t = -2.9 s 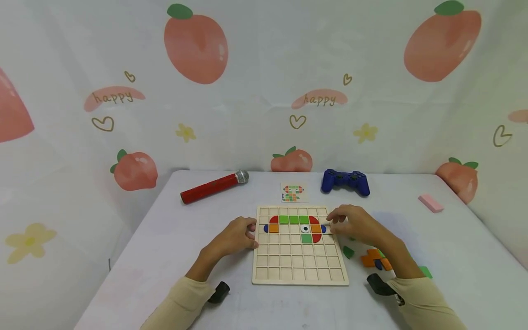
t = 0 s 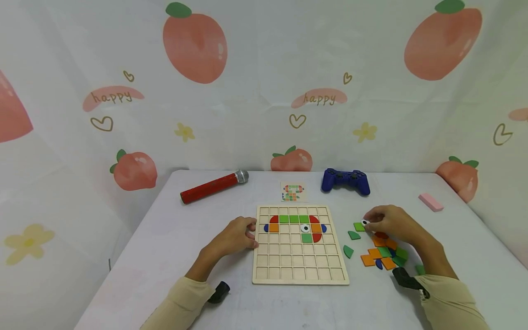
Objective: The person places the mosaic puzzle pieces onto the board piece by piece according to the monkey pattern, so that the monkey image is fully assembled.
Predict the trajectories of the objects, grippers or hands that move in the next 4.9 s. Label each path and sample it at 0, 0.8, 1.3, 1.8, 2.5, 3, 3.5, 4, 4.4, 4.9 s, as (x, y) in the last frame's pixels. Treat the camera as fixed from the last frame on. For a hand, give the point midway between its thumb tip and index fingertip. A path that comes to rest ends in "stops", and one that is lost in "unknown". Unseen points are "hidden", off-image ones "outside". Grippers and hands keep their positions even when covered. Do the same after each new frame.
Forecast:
white eye tile: (365, 223) (326, 227) (297, 225) (284, 226) stops
right hand: (364, 227) (324, 230) (295, 228) (281, 230) (279, 231) (284, 228) (318, 224) (349, 225) (372, 227) (379, 232)

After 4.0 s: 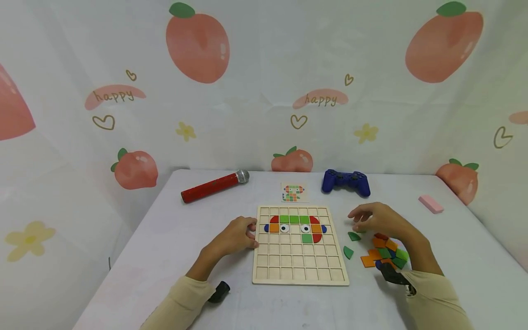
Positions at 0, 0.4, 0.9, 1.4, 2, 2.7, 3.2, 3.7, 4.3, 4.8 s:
red quarter-circle tile: (381, 237) (381, 237) (380, 235) (376, 230) (372, 225) (330, 223) (300, 231) (281, 235) (274, 237) (273, 236)
right hand: (349, 226) (372, 228) (379, 233) (374, 231) (369, 229) (326, 226) (297, 234) (277, 240) (271, 242) (271, 240)

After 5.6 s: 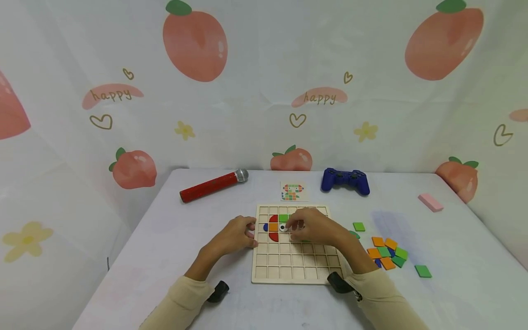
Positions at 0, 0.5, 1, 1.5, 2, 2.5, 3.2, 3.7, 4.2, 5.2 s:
light green square tile: (359, 226) (359, 226) (359, 227) (359, 227) (359, 226) (353, 223) (312, 223) (291, 233) (285, 236) (284, 237)
right hand: (287, 236) (316, 223) (347, 223) (359, 228) (359, 228) (351, 226) (311, 225) (290, 235) (284, 238) (284, 239)

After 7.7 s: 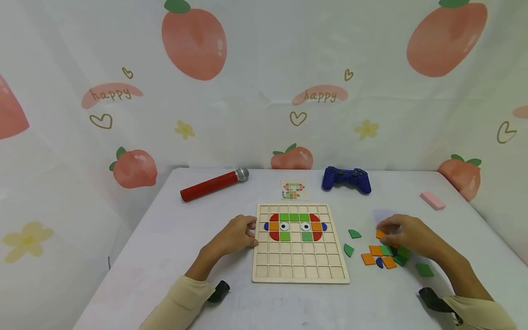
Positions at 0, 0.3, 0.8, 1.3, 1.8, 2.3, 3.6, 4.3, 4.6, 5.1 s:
orange square tile: (381, 235) (381, 234) (358, 231) (322, 234) (295, 240) (286, 245) stops
right hand: (379, 237) (379, 237) (355, 236) (318, 236) (293, 245) (282, 249) (310, 247) (348, 251) (357, 256) (363, 257)

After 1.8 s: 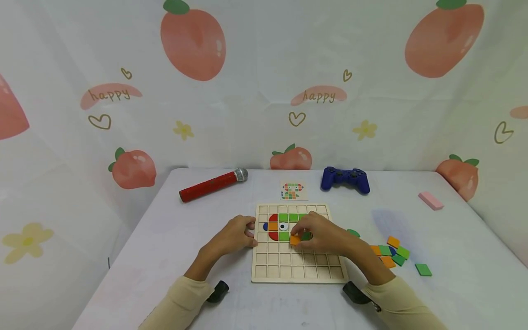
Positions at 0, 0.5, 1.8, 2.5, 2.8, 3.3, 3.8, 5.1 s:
orange square tile: (295, 240) (285, 245) stops
orange square tile: (367, 259) (367, 259) (367, 259) (367, 259) (366, 258) (364, 253) (361, 250) (317, 240)
right hand: (292, 245) (282, 249) (309, 247) (347, 251) (356, 256) (362, 257) (361, 255) (314, 244)

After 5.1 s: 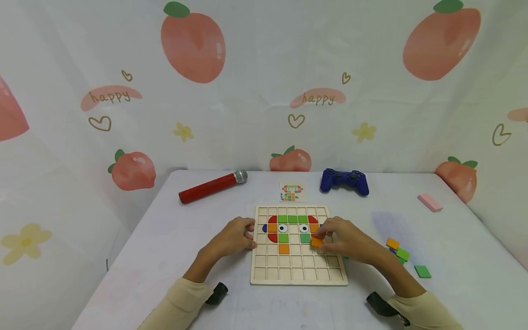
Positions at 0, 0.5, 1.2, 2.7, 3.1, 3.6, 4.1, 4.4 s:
orange square tile: (317, 241) (303, 244) (296, 248) stops
right hand: (313, 246) (298, 248) (294, 250) (363, 237) (381, 239) (385, 238) stops

